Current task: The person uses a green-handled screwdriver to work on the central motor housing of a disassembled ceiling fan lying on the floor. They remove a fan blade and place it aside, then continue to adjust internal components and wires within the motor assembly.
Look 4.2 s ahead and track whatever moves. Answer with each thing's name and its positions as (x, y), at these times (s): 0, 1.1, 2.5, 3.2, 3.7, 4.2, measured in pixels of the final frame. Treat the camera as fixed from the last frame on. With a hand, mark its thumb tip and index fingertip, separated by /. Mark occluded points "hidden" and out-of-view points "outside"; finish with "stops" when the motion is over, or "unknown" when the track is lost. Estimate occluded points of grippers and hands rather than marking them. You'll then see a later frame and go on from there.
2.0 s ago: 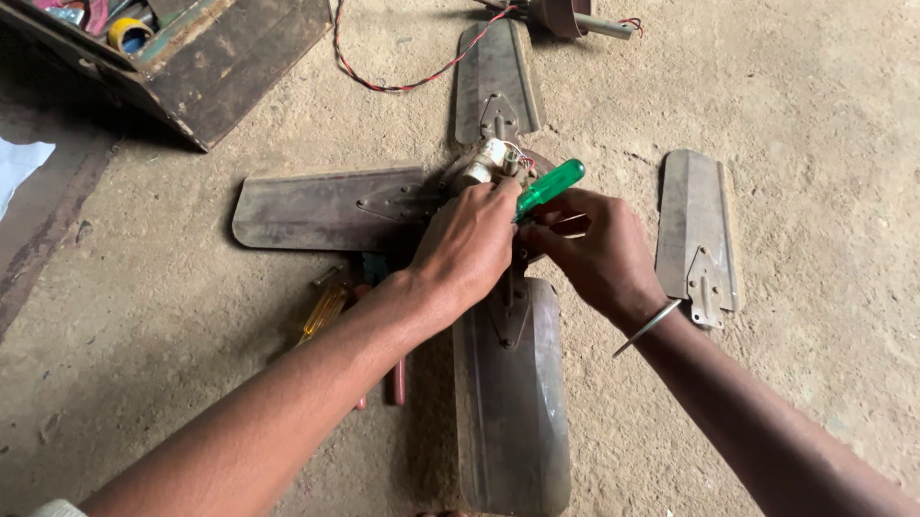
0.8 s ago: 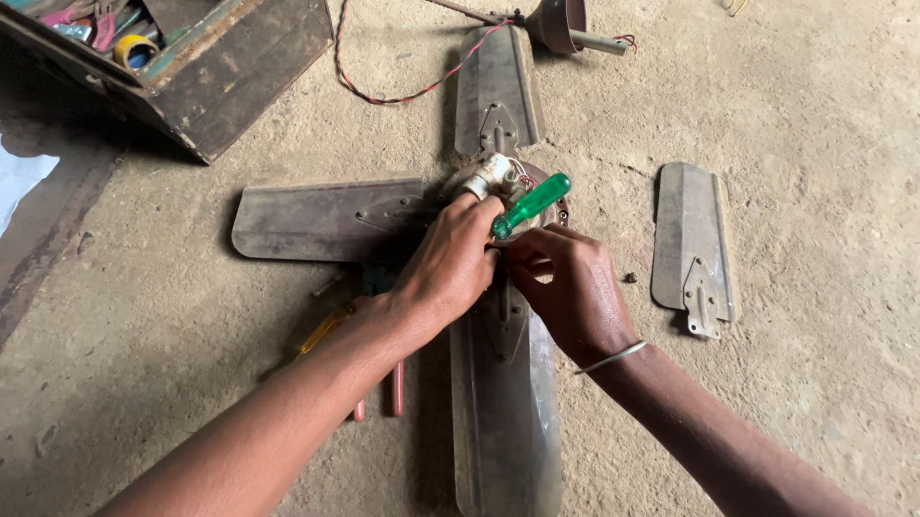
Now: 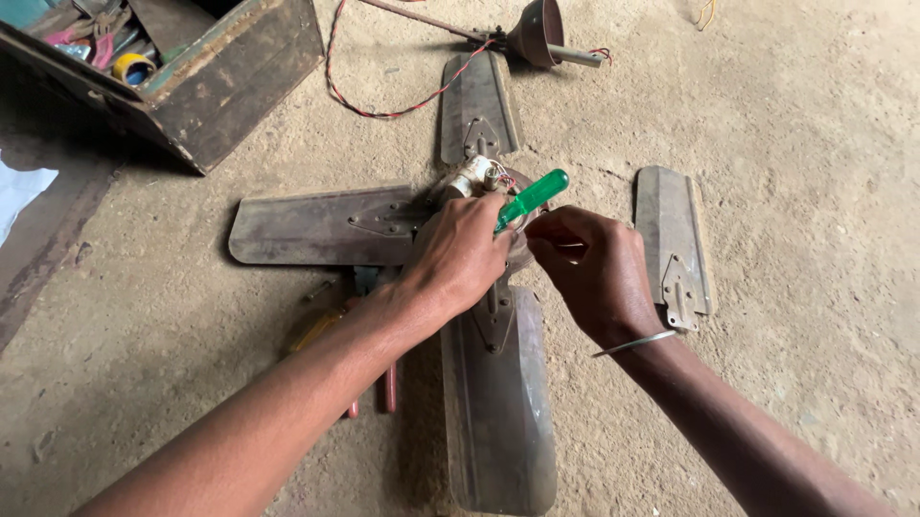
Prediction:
green-handled screwdriver: (509, 214) (602, 313) (542, 177) (520, 114) (527, 88) (519, 89)
small dark screw: (526, 236) hidden (574, 389) stops
left hand: (508, 232)/(502, 213) (578, 338)/(570, 333) (550, 211)/(536, 200) (447, 265)/(456, 258) (457, 260)/(454, 257) (458, 257)/(452, 254)
right hand: (538, 242)/(536, 226) (611, 348)/(611, 331) (576, 139)/(569, 134) (533, 27)/outside outside outside

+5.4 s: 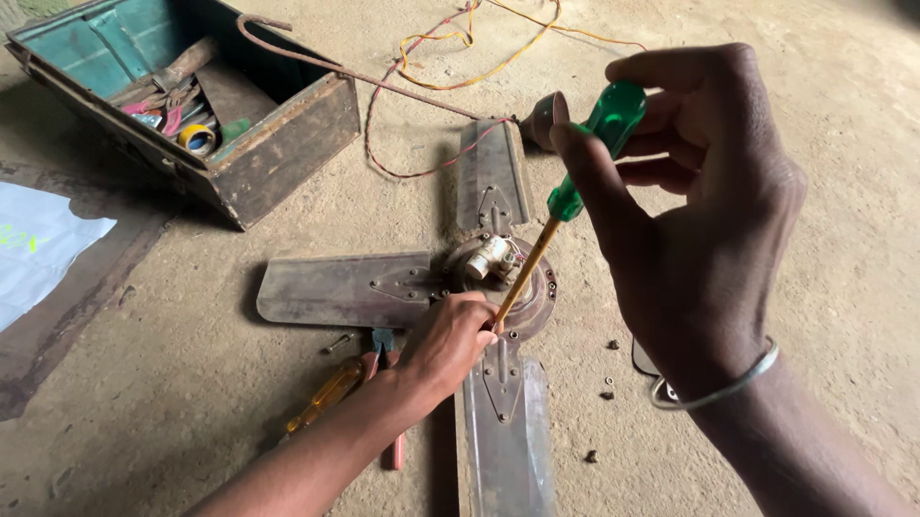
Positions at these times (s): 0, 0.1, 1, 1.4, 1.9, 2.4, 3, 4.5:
green-handled screwdriver: (558, 215) (555, 221) (558, 204) (558, 210) (554, 240) (543, 218) (542, 211) (553, 221)
left hand: (496, 338)/(497, 331) (495, 340)/(496, 332) (593, 219)/(594, 169) (578, 234)/(575, 180) (578, 262)/(564, 254) (517, 343)/(510, 235) (493, 344)/(500, 245) (493, 338)/(469, 243)
right hand: (558, 123)/(627, 78) (561, 139)/(622, 87) (564, 158)/(620, 101) (570, 157)/(613, 110) (562, 147)/(631, 111) (552, 128)/(605, 91) (557, 132)/(599, 87) (592, 70)/(560, 150)

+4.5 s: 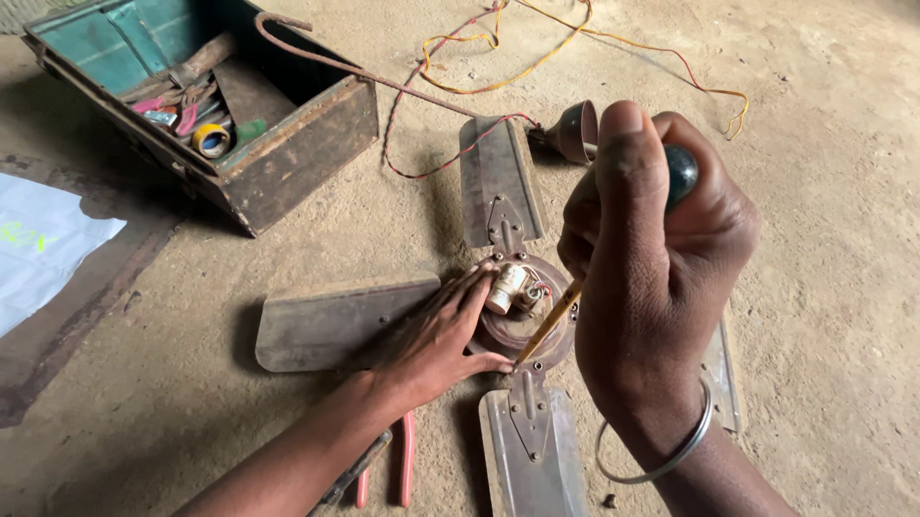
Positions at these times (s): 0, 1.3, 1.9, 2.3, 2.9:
green-handled screwdriver: (581, 281) (561, 271) (581, 292) (603, 266) (599, 251)
ceiling fan with three blades: (520, 312) (519, 307) (515, 337) stops
left hand: (505, 367)/(483, 267) (503, 359)/(491, 258) (548, 309)/(561, 242) (621, 267)/(638, 256) (624, 259)/(635, 219)
right hand: (633, 120)/(591, 201) (613, 88)/(571, 116) (650, 94)/(574, 130) (611, 125)/(624, 123) (611, 167)/(629, 125)

